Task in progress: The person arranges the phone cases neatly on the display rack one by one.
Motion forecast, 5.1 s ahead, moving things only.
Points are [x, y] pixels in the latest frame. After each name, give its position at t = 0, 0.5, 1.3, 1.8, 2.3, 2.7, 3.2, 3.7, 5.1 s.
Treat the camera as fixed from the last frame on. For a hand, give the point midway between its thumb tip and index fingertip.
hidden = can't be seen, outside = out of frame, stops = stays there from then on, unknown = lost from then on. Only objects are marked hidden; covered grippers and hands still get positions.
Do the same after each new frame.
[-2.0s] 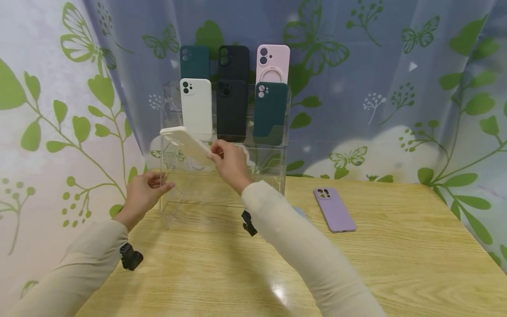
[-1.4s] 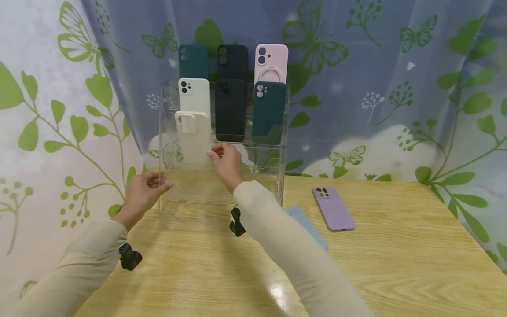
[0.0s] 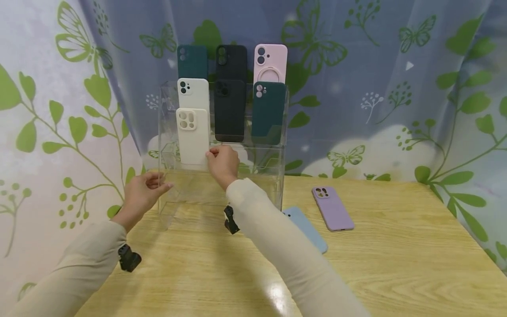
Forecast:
light blue phone case: [305, 229] [305, 229] [305, 229] [305, 229] [305, 229] [308, 233] [307, 235] [310, 234] [250, 145]
right hand: [210, 151] [209, 152] [225, 151] [286, 172] [295, 203] [290, 209] [291, 210] [304, 200] [263, 119]

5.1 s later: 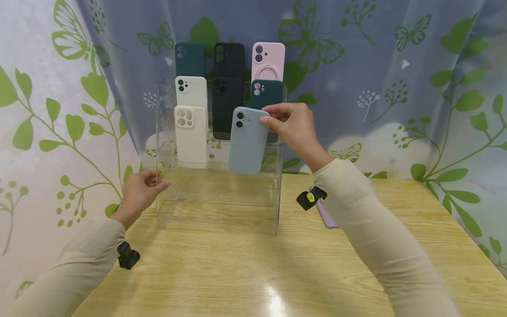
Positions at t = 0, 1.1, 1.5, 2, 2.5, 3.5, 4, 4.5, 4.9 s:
light blue phone case: [249, 141] [226, 139] stops
right hand: [261, 117] [236, 117] [238, 122] [239, 122] [239, 123] [266, 127] [303, 138] [323, 162] [325, 180]

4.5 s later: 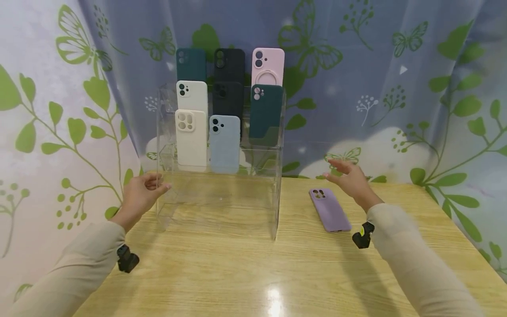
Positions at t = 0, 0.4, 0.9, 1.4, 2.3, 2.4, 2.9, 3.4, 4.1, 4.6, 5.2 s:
purple phone case: [330, 210] [330, 210] [329, 208] [328, 208] [331, 189] [332, 185] [323, 164] [298, 142] [268, 122] [260, 134] [258, 141]
right hand: [322, 166] [324, 184] [318, 194] [314, 197] [322, 176] [322, 171] [319, 147] [297, 124] [273, 106] [262, 120] [260, 128]

